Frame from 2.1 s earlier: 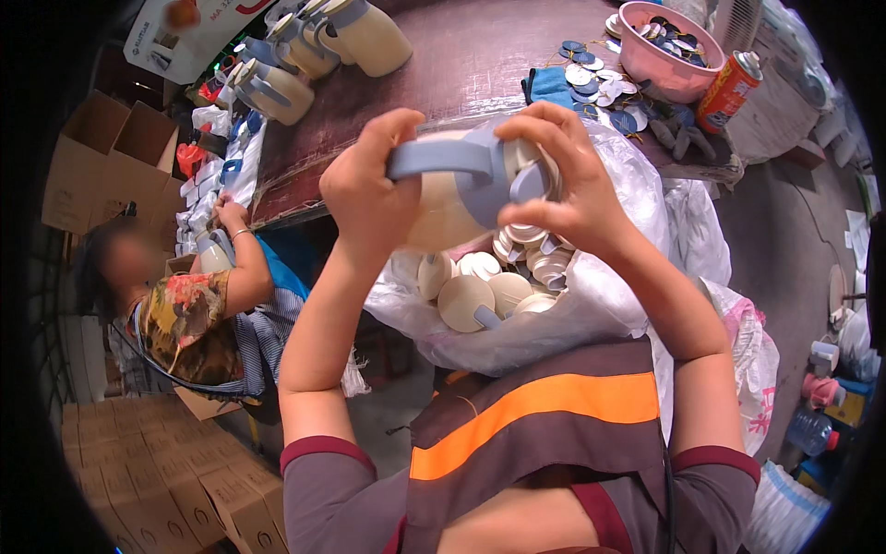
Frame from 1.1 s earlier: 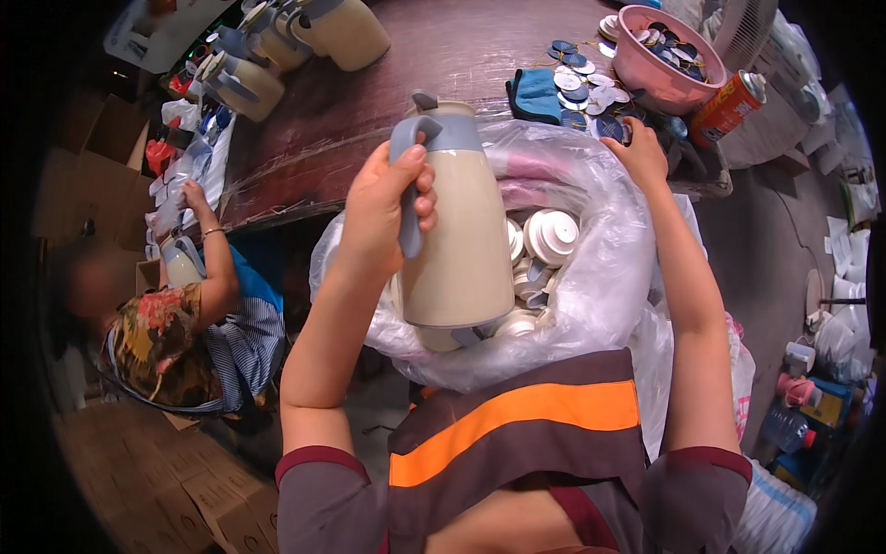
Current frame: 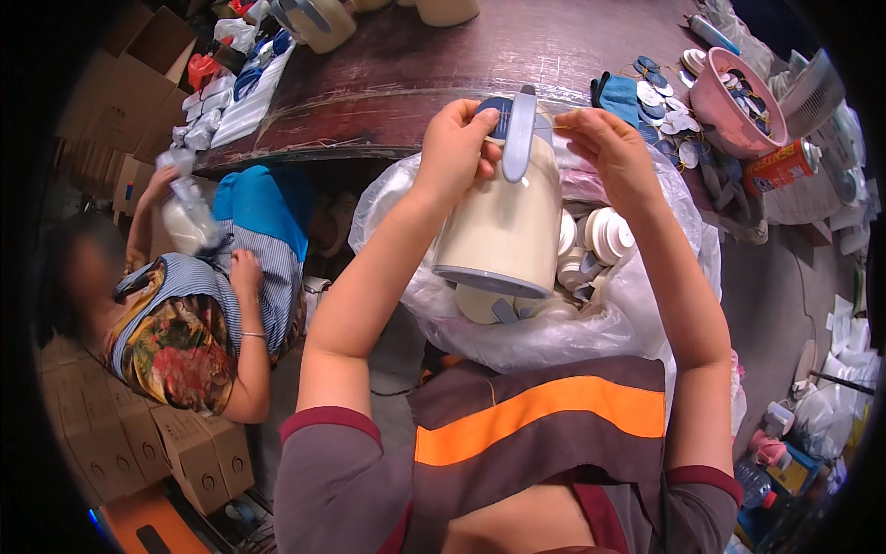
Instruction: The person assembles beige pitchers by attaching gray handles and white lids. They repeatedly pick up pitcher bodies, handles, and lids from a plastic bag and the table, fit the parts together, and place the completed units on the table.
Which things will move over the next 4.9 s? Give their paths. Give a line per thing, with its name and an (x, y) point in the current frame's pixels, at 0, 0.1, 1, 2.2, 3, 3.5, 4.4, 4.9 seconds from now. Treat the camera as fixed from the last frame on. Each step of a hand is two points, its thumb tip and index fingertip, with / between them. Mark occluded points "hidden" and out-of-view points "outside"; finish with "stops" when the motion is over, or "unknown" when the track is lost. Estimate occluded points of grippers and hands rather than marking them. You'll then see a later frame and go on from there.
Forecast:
beige pitcher with gray handle: (504, 211) (504, 210) (514, 207) (489, 201) (288, 94) (283, 84) stops
beige pitcher with gray handle: hidden hidden hidden outside outside (635, 6) (476, 246) (503, 267)
cream pitcher lid with gray lever: (523, 104) (524, 102) (529, 102) (528, 59) (244, 65) (242, 57) stops
cream pitcher lid with gray lever: hidden hidden hidden hidden hidden hidden (617, 175) (580, 280)
round blue and white hang tag: (494, 115) (495, 114) (541, 117) (444, 51) hidden hidden (288, 48) (288, 48)
left hand: (496, 111)/(499, 117) (497, 107)/(496, 111) (530, 134)/(527, 118) (430, 175)/(429, 189) (305, 108)/(297, 106) (423, 93)/(409, 67) (442, 191)/(461, 159) (475, 225)/(507, 203)
right hand: (584, 109)/(563, 115) (601, 107)/(575, 105) (546, 114)/(530, 87) (594, 194)/(581, 169) (643, 72)/(647, 55) (673, 24)/(671, 17) (632, 193)/(643, 165) (547, 310)/(575, 253)

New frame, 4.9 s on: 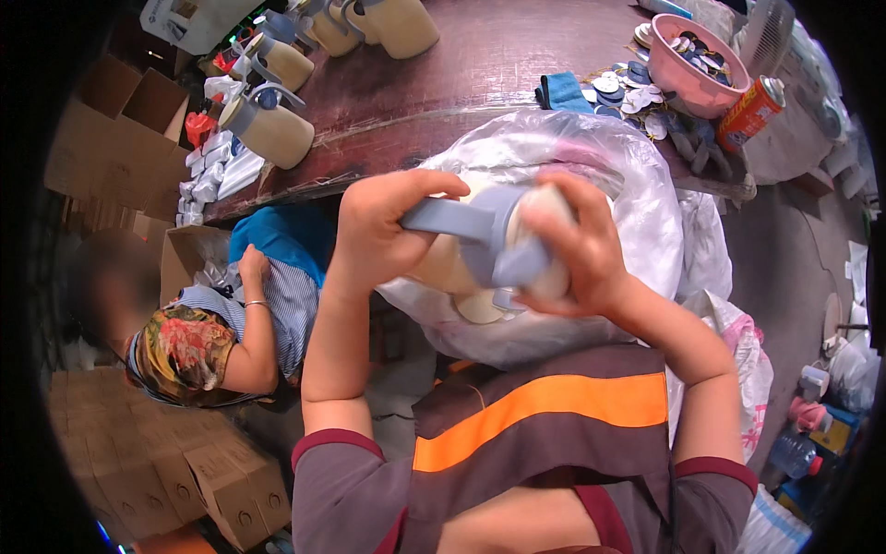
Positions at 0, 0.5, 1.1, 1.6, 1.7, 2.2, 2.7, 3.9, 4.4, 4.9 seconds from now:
beige pitcher with gray handle: (464, 242) (499, 187) (550, 216) (503, 273) (497, 270) (551, 247) (537, 158) (511, 207) (518, 186) (514, 208)
cream pitcher lid with gray lever: (540, 242) (623, 183) (640, 204) (609, 288) (603, 280) (643, 192) (541, 71) (463, 117) (481, 96) (484, 114)
round blue and white hang tag: hidden hidden hidden hidden hidden hidden (674, 114) (568, 141) (555, 150) (606, 165)
left hand: (436, 213)/(457, 186) (501, 224)/(519, 188) (548, 233)/(550, 194) (490, 247)/(503, 207) (482, 245)/(493, 207) (537, 217)/(511, 197) (485, 136)/(481, 145) (485, 200)/(494, 200) (502, 217)/(510, 204) (546, 223)/(536, 194)
right hand: (520, 281)/(523, 214) (549, 213)/(582, 125) (564, 189)/(569, 147) (577, 377)/(540, 326) (576, 375)/(534, 313) (568, 228)/(561, 165) (665, 123)/(673, 105) (628, 165)/(594, 159) (523, 196)/(503, 158) (536, 196)/(526, 158)

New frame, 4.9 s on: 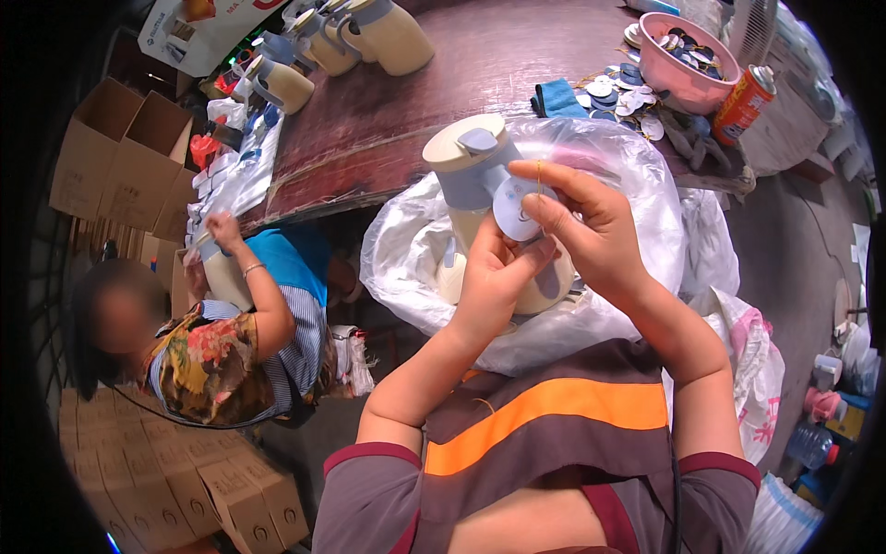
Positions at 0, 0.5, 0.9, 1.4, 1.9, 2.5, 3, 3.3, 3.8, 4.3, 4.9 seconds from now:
beige pitcher with gray handle: (501, 224) (519, 236) (507, 249) (502, 269) (393, 152) (339, 149) (335, 143) (285, 146) stops
cream pitcher lid with gray lever: (465, 140) (515, 142) (511, 172) (491, 193) (310, 92) (291, 117) (297, 111) (242, 125) stops
round blue and white hang tag: (519, 208) (565, 195) (525, 259) (528, 294) hidden hidden (341, 135) (276, 116) stops
clear plastic bag of lids: (523, 249) (523, 249) (523, 249) (523, 249) (523, 249) (523, 249) (523, 249) (523, 249) (523, 249) (530, 253) (565, 244)
left hand: (544, 232)/(534, 204) (503, 238)/(479, 197) (491, 226)/(464, 212) (456, 237)/(461, 236) (280, 151)/(292, 149) (308, 164)/(293, 164) (402, 171)/(388, 141) (422, 169)/(405, 156) (432, 180)/(413, 163) (425, 225)/(395, 202) (452, 218)/(441, 216)
right hand: (532, 207)/(521, 170) (587, 196)/(571, 179) (542, 274)/(532, 270) (543, 301)/(530, 298) (564, 279)/(551, 254) (556, 274)/(549, 267) (557, 271)/(551, 265) (559, 273)/(553, 267) (555, 274)/(549, 268) (551, 289)/(548, 282) (644, 325)/(643, 320)

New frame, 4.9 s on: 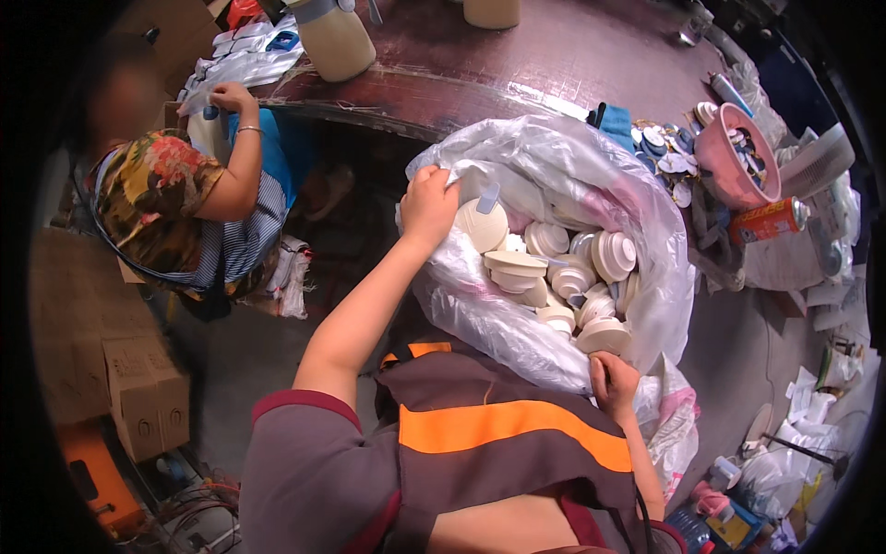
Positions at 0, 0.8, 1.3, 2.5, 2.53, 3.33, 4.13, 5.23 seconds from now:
beige pitcher with gray handle: hidden hidden outside (590, 142) (585, 159) (538, 281) (546, 250) (480, 267)
cream pitcher lid with gray lever: hidden hidden hidden hidden hidden (609, 237) (640, 294) (561, 326)
clear plastic bag of lids: (550, 253) (546, 239) (540, 238) (533, 247) stops
left hand: (458, 184)/(446, 177) (466, 184)/(462, 175) (529, 231)/(520, 207) (447, 179)/(440, 157) (452, 178)/(443, 147) (487, 341)/(492, 337) (520, 288)/(500, 282) (513, 188)/(497, 177)
right hand: (597, 361)/(599, 357) (606, 263)/(633, 244) (648, 240)/(648, 236) (642, 218)/(664, 192) (635, 242)/(656, 216) (602, 254)/(622, 220) (618, 318)/(656, 257) (536, 404)/(532, 340)

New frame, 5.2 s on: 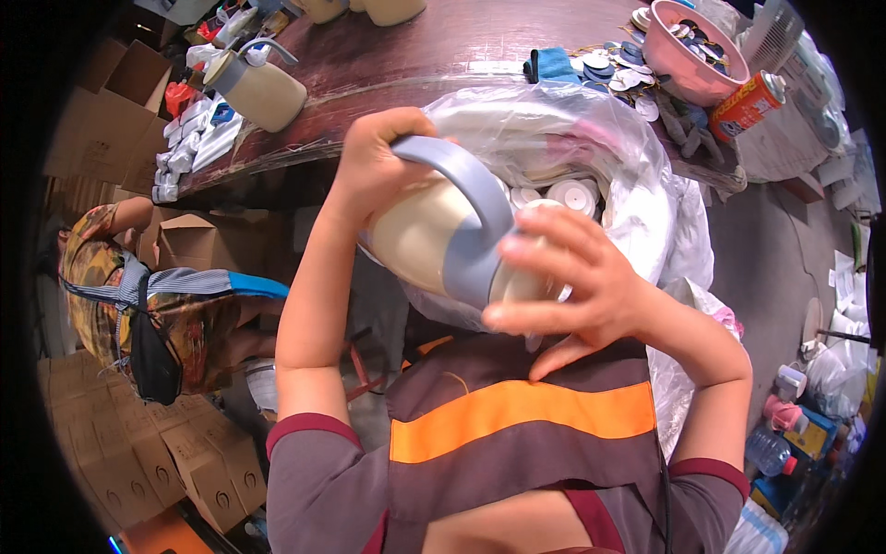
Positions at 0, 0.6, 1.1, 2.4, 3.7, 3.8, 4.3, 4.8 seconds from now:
beige pitcher with gray handle: (440, 238) (448, 217) (475, 183) (491, 186) (471, 198) (475, 198) (468, 200) (469, 219)
cream pitcher lid with gray lever: (533, 270) (556, 249) (563, 134) (478, 87) (464, 91) (466, 92) (479, 84) (515, 105)
round blue and white hang tag: hidden hidden hidden (636, 53) (431, 118) (437, 114) (527, 68) (516, 55)
left hand: (449, 153)/(431, 148) (430, 135)/(423, 132) (440, 151)/(418, 140) (461, 137)/(477, 151) (456, 128)/(445, 110) (459, 127)/(463, 116) (475, 173)/(488, 163) (461, 213)/(481, 199)
right hand: (535, 364)/(501, 292) (538, 330)/(526, 242) (576, 108)/(553, 88) (640, 58)/(639, 64) (478, 126)/(471, 101) (477, 120)/(482, 97) (526, 62)/(542, 61) (532, 90)/(558, 73)

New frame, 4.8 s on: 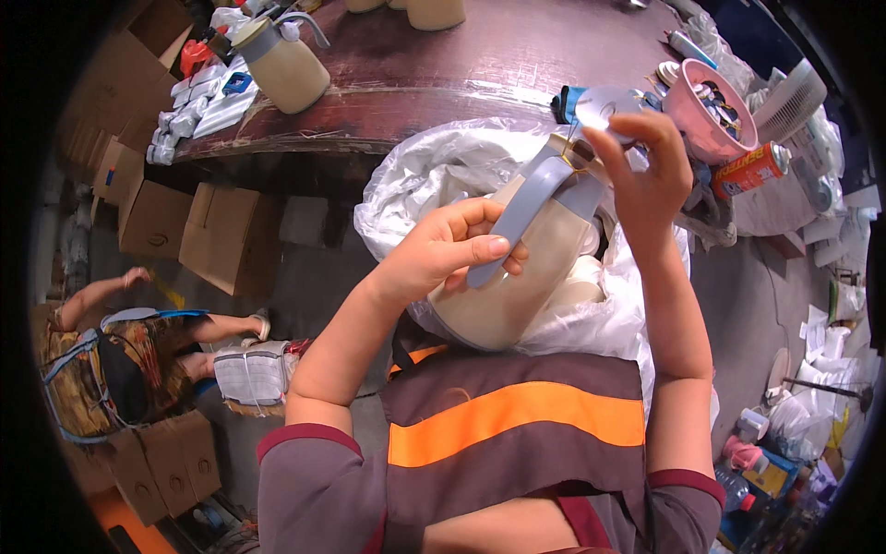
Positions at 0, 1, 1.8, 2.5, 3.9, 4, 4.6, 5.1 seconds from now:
beige pitcher with gray handle: (523, 252) (398, 57) (339, 46) (352, 37) (338, 39) stops
cream pitcher lid with gray lever: (581, 152) outside (315, 0) outside outside outside outside hidden
round blue and white hang tag: (604, 111) (410, 18) (306, 39) stops
left hand: (504, 241)/(517, 228) (393, 81)/(401, 60) (440, 118)/(433, 111) (338, 30)/(327, 11) (522, 190)/(518, 171) stops
right hand: (587, 137)/(617, 128) (532, 256)/(534, 241) (520, 274)/(524, 262) (515, 272)/(520, 262) (519, 266)/(521, 254) (519, 266)/(521, 253) (520, 265)/(521, 253) (520, 263)/(525, 259)

